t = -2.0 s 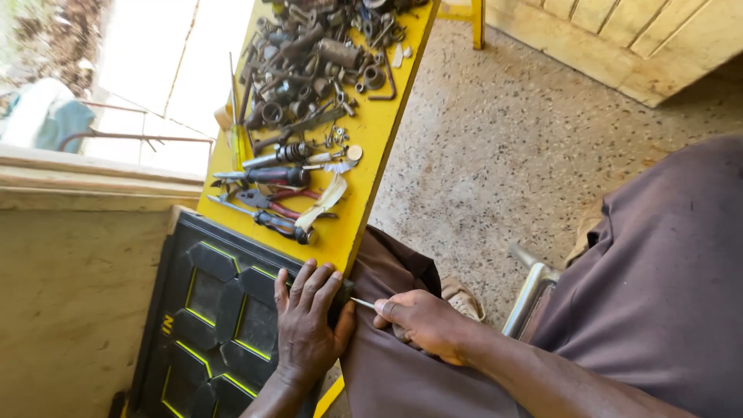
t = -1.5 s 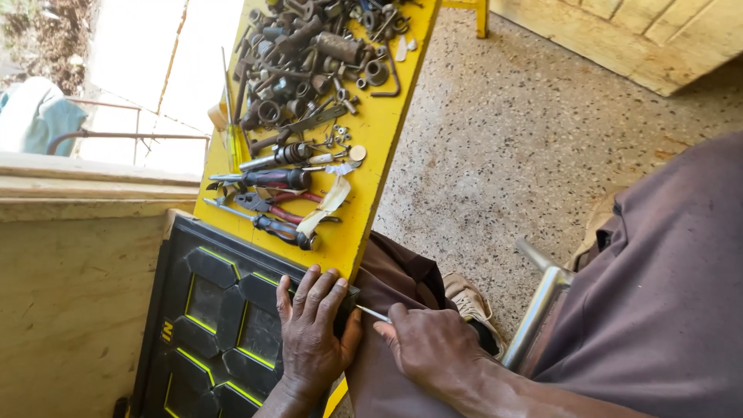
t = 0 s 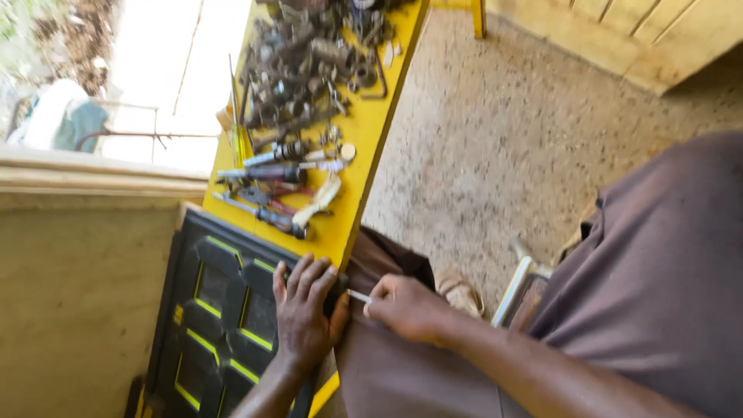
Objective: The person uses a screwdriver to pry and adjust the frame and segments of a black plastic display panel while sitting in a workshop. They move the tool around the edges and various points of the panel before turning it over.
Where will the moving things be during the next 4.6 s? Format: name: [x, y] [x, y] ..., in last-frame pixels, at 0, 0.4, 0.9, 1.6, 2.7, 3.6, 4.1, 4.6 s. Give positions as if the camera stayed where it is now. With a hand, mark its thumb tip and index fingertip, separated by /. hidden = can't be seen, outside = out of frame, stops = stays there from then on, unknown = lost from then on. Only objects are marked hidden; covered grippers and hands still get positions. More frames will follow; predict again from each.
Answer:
right hand: [368, 309]/[372, 311] [360, 306]/[365, 310] [378, 316]/[377, 305] [363, 308]/[361, 289] [366, 291]/[363, 316] [364, 307]/[384, 312] [367, 297]/[381, 308] [366, 308]/[384, 308]

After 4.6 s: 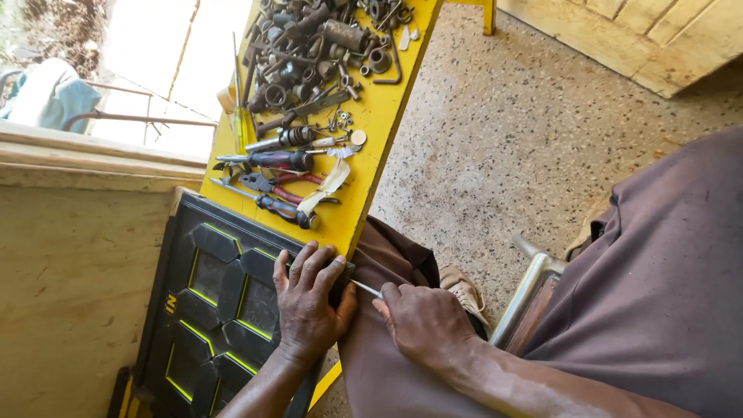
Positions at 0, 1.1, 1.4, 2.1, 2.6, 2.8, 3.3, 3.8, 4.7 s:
small screwdriver with thin metal shaft: [373, 291] [376, 290] [372, 290] [368, 287] [384, 289] [392, 291] [395, 309] [405, 328] [383, 303]
left hand: [353, 284]/[343, 260] [354, 284]/[344, 263] [354, 286]/[344, 262] [354, 287]/[346, 260] [357, 288]/[347, 262] [359, 290]/[347, 263] [367, 303]/[368, 295] [317, 326]/[323, 325] [357, 305]/[322, 255]
right hand: [375, 303]/[394, 304] [377, 300]/[399, 303] [367, 297]/[383, 312] [376, 289]/[391, 298] [392, 299]/[397, 307] [404, 304]/[401, 297] [395, 329]/[395, 307] [410, 343]/[405, 329] [396, 309]/[391, 297]

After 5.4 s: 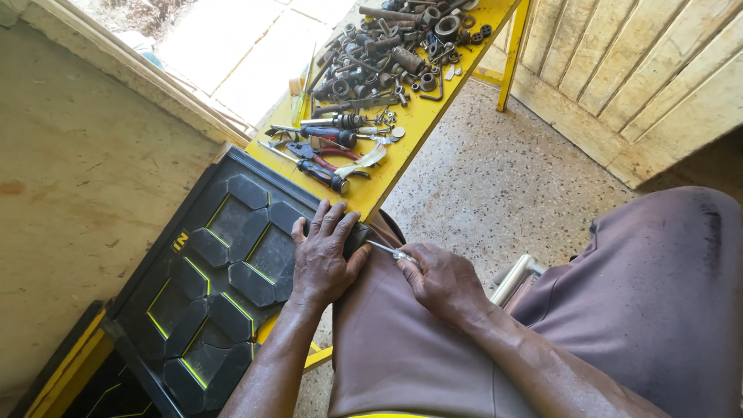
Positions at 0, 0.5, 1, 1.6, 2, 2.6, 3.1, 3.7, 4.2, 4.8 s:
small screwdriver with thin metal shaft: [395, 252] [391, 254] [383, 252] [390, 256] [385, 250] [380, 245] [380, 250] [387, 247] [376, 244] [386, 254]
right hand: [400, 258]/[398, 247] [399, 260]/[392, 247] [386, 262]/[401, 267] [391, 268]/[400, 256] [383, 260]/[386, 268] [387, 244]/[383, 265] [381, 261]/[392, 261] [394, 261]/[389, 259] [381, 251]/[387, 262] [380, 263]/[385, 257]

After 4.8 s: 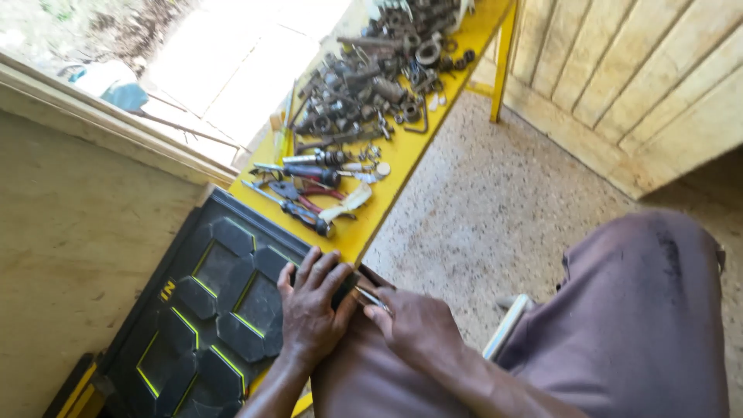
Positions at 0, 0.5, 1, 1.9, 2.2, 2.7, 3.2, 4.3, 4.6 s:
small screwdriver with thin metal shaft: [375, 300] [371, 291] [371, 292] [368, 288] [373, 292] [366, 286] [367, 286] [370, 288] [375, 293]
right hand: [369, 311]/[375, 301] [370, 300]/[388, 306] [368, 305]/[377, 310] [375, 293]/[368, 309] [379, 304]/[374, 299] [369, 298]/[382, 302] [371, 291]/[379, 304] [368, 299]/[373, 304] [371, 304]/[393, 306]

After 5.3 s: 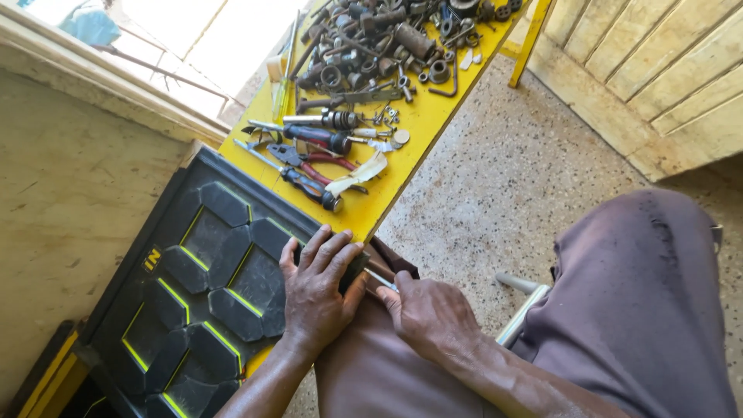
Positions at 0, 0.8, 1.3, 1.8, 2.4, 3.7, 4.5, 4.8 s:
small screwdriver with thin metal shaft: [385, 282] [379, 280] [383, 287] [395, 287] [454, 264] [447, 238] [420, 271] [407, 298]
left hand: [366, 273]/[360, 246] [370, 278]/[363, 248] [367, 279]/[360, 247] [370, 276]/[362, 244] [358, 180]/[357, 168] [378, 134]/[374, 135] [396, 299]/[393, 307] [386, 325]/[389, 323]
right hand: [380, 289]/[403, 298] [386, 276]/[388, 302] [396, 288]/[409, 303] [411, 288]/[414, 299] [463, 270]/[471, 283] [458, 249]/[456, 252] [403, 292]/[402, 291] [391, 320]/[388, 315]

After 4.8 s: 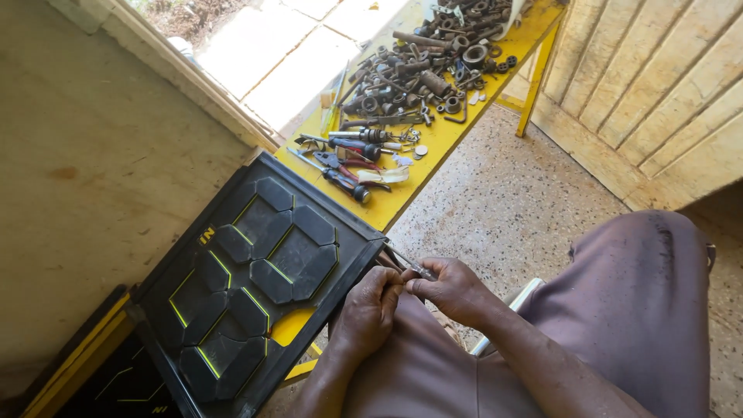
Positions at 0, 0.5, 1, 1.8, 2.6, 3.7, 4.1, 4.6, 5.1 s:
small screwdriver with thin metal shaft: [418, 268] [413, 257] [405, 243] [403, 246] [412, 247] [413, 267] stops
left hand: [399, 285]/[402, 284] [389, 274]/[391, 269] [385, 263]/[394, 256] [390, 264]/[392, 252] [385, 263]/[395, 255] stops
right hand: [404, 284]/[402, 283] [398, 271]/[398, 271] [394, 254]/[392, 253] [390, 253]/[387, 250] [402, 257]/[402, 249] [418, 273]/[419, 268] stops

